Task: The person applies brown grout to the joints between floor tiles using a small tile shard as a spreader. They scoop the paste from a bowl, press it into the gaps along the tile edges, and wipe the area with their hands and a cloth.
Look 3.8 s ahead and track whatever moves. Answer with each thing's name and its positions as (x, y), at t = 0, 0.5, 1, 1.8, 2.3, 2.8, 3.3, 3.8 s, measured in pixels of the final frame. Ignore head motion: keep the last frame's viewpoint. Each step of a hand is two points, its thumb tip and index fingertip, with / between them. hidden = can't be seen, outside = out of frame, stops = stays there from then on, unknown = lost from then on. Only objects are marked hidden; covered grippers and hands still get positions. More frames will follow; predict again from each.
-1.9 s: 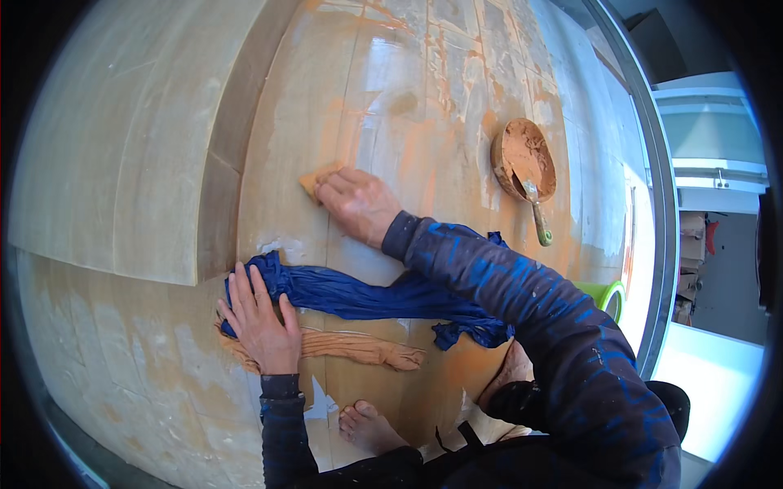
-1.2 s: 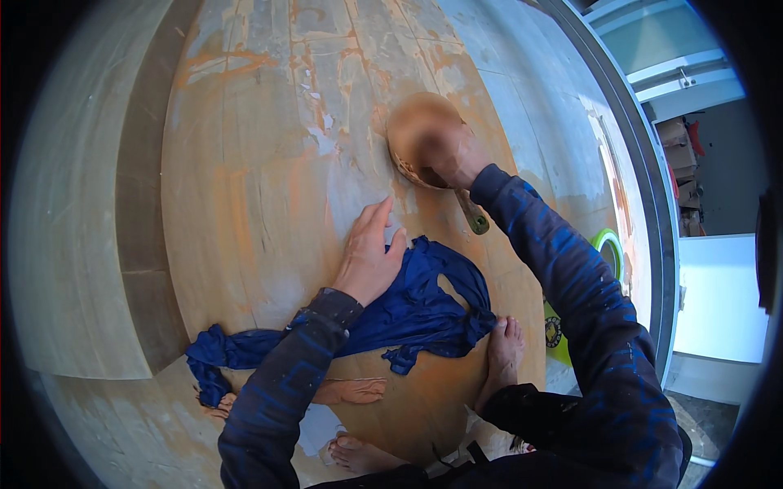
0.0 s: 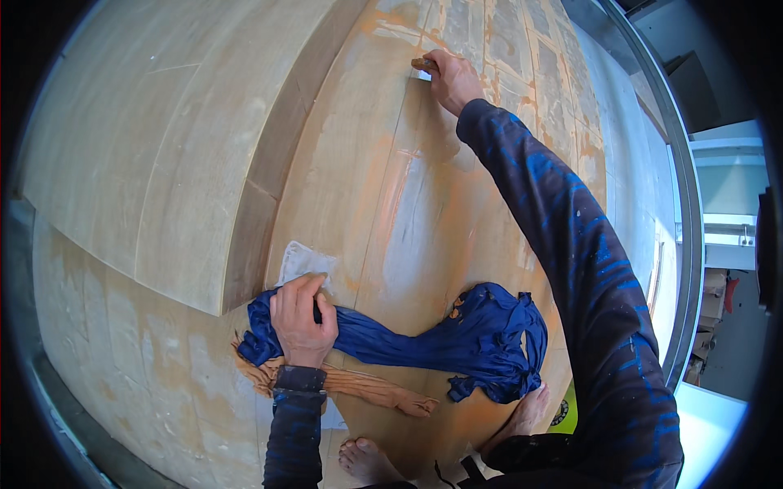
small grout-covered tile shard spreader: (423, 65) (385, 182) (413, 108) (391, 206) (400, 225) (423, 268) (469, 271) (551, 211)
right hand: (431, 71)/(424, 62) (402, 189)/(392, 175) (434, 117)/(418, 105) (411, 224)/(395, 205) (426, 251)/(409, 240) (449, 306)/(439, 297) (503, 296)/(495, 279) (553, 223)/(550, 208)

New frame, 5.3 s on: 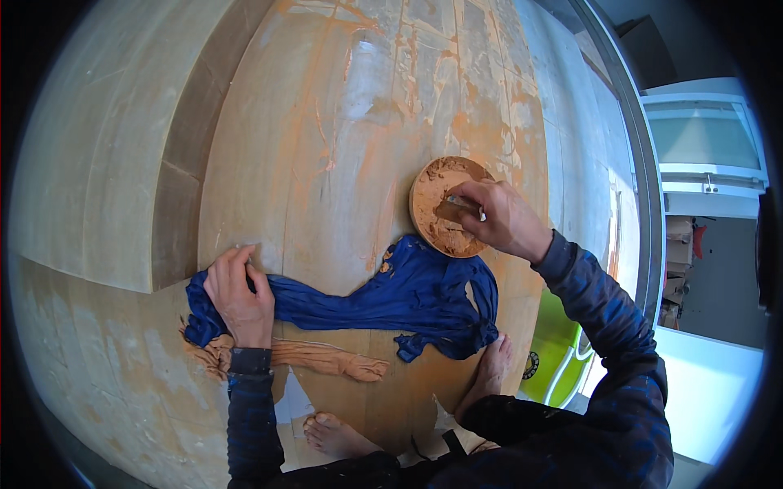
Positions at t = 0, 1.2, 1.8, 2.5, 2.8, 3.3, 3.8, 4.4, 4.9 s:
small grout-covered tile shard spreader: (461, 203) (310, 93) (288, 108) (316, 280) (284, 136) (315, 176) (316, 160) (302, 144) (337, 190)
left hand: (258, 269)/(259, 253) (387, 309)/(392, 287) (356, 326)/(358, 312) (258, 305)/(240, 281) (260, 300)/(245, 279) (253, 304)/(241, 285) (252, 308)/(239, 290) stops
right hand: (463, 216)/(453, 196) (323, 106)/(319, 96) (308, 126)/(298, 115) (337, 288)/(312, 278) (307, 146)/(289, 130) (337, 185)/(324, 169) (337, 166)/(321, 153) (322, 125)/(309, 118) (365, 179)/(343, 172)

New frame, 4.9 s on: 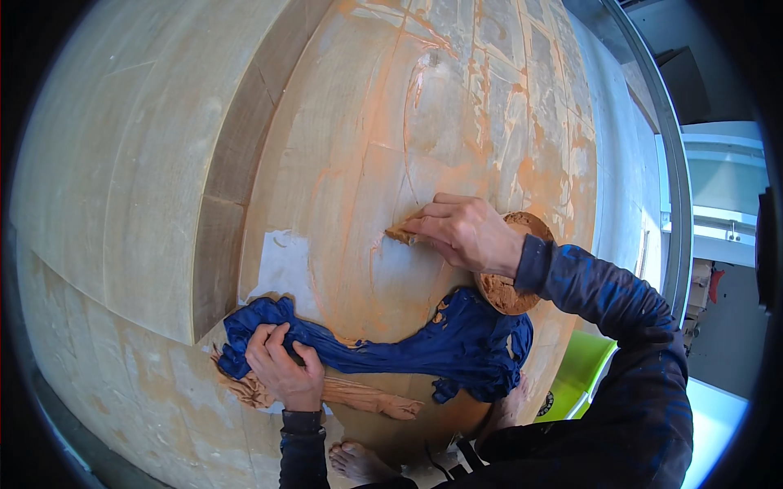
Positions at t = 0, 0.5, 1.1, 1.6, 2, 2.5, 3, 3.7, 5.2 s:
small grout-covered tile shard spreader: (400, 233) (479, 181) (620, 327) (560, 328) (516, 233) (476, 310) hidden hidden hidden
round bowl of brown grout: (514, 263) (514, 263) (514, 263) (510, 255) (323, 356) (307, 462) hidden hidden hidden
putty knife with green handle: (539, 274) (539, 274) (539, 274) (527, 278) (394, 347) (366, 431) hidden hidden hidden
left hand: (291, 346)/(280, 328) (288, 340)/(279, 324) (409, 325)/(406, 307) (437, 267)/(443, 272) (263, 393)/(272, 383) (297, 474)/(301, 465) unknown
right hand: (430, 225)/(408, 215) (501, 193)/(488, 187) (621, 333)/(619, 321) (563, 329)/(560, 329) (529, 241)/(526, 224) (489, 301)/(478, 298) unknown

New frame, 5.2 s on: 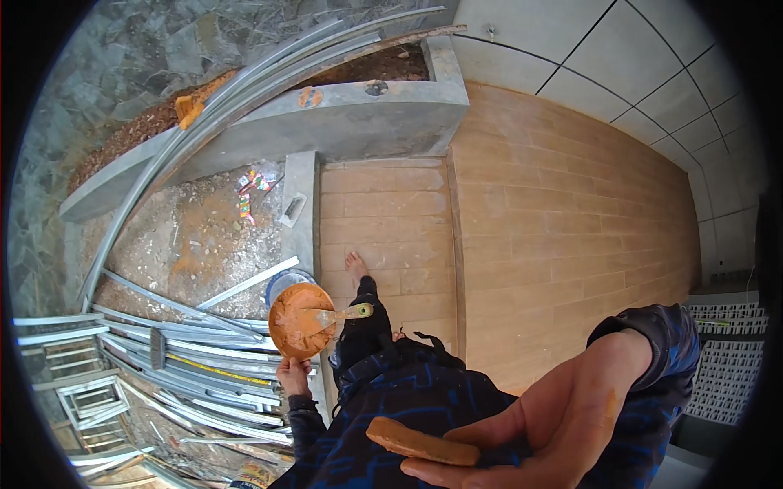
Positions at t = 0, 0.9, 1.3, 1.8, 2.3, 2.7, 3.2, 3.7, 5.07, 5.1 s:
small grout-covered tile shard spreader: (422, 443) (385, 86) (452, 125) (467, 212) (453, 192) (439, 187) (420, 196) (412, 195) (402, 200) (402, 200)
round bowl of brown grout: (302, 320) (291, 188) (327, 152) (369, 148) (369, 142) (384, 162) (407, 197) (403, 203) stops
putty knife with green handle: (334, 317) (323, 192) (357, 164) (392, 168) (388, 161) (397, 178) (412, 209) (407, 216) hidden hidden
left hand: (293, 357)/(299, 352) (270, 231)/(278, 228) (299, 188)/(307, 188) (337, 160)/(338, 171) (337, 157)/(337, 161) (351, 172)/(353, 173) (385, 197)/(386, 199) (384, 204)/(385, 203) (372, 207)/(369, 205) (372, 207)/(369, 205)
right hand: (455, 434)/(423, 451) (410, 96)/(400, 89) (461, 131)/(456, 125) (467, 210)/(468, 214) (454, 193)/(456, 193) (439, 188)/(441, 188) (423, 198)/(423, 196) (413, 196)/(413, 192) (403, 202)/(405, 198) (403, 202)/(405, 198)

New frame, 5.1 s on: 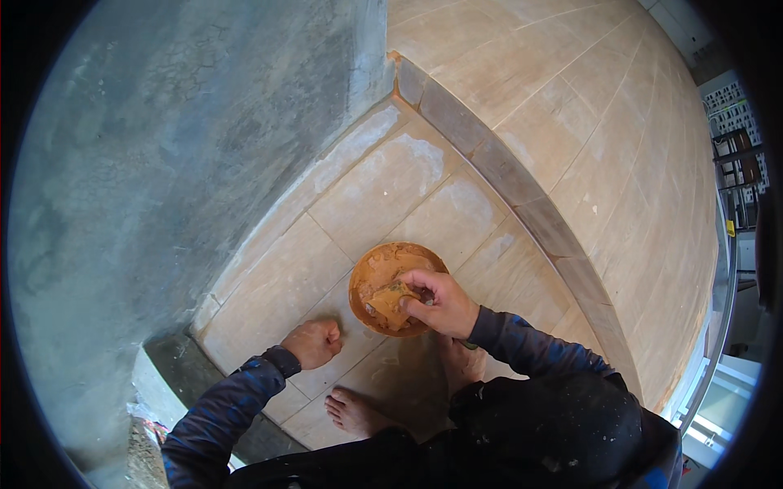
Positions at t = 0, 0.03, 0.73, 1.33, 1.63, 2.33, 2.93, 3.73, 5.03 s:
small grout-covered tile shard spreader: (394, 301) (394, 301) (418, 265) (437, 191) (460, 222) (448, 225) (457, 217) (452, 205) (401, 126)
left hand: (340, 345)/(330, 342) (340, 345)/(331, 342) (345, 335)/(338, 334) (340, 326)/(333, 325) (334, 297)/(340, 292) (378, 175)/(386, 141) (440, 150)/(420, 116) (450, 170)/(429, 135) (356, 336)/(354, 322)
right hand: (402, 303)/(396, 286) (402, 303)/(396, 286) (429, 265)/(422, 257) (445, 191)/(438, 178) (466, 219)/(458, 208) (456, 229)/(448, 210) (466, 219)/(457, 203) (461, 206)/(449, 193) (419, 132)/(407, 124)

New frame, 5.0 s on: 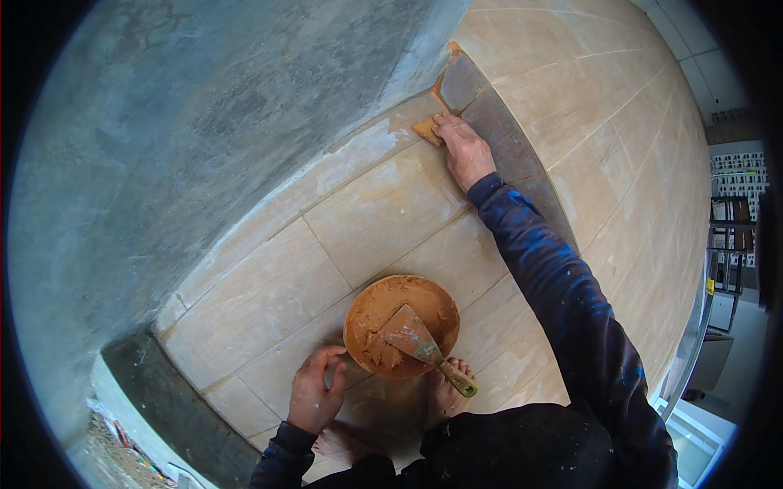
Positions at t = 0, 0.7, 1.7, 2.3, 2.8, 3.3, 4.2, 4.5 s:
small grout-covered tile shard spreader: (429, 128) (441, 300) (397, 338) (436, 134) (442, 122) (353, 233) (469, 122) (467, 126)
left hand: (343, 366)/(341, 350) (353, 347)/(347, 326) (353, 348)/(355, 334) (359, 357)/(356, 342) (358, 354)/(355, 339) (358, 350)/(354, 336) (367, 352)/(362, 337) (365, 355)/(361, 341)
right hand: (448, 140)/(438, 128) (448, 309)/(441, 287) (405, 335)/(396, 324) (438, 154)/(434, 136) (449, 137)/(448, 121) (368, 238)/(365, 218) (477, 150)/(481, 144) (475, 157)/(473, 143)

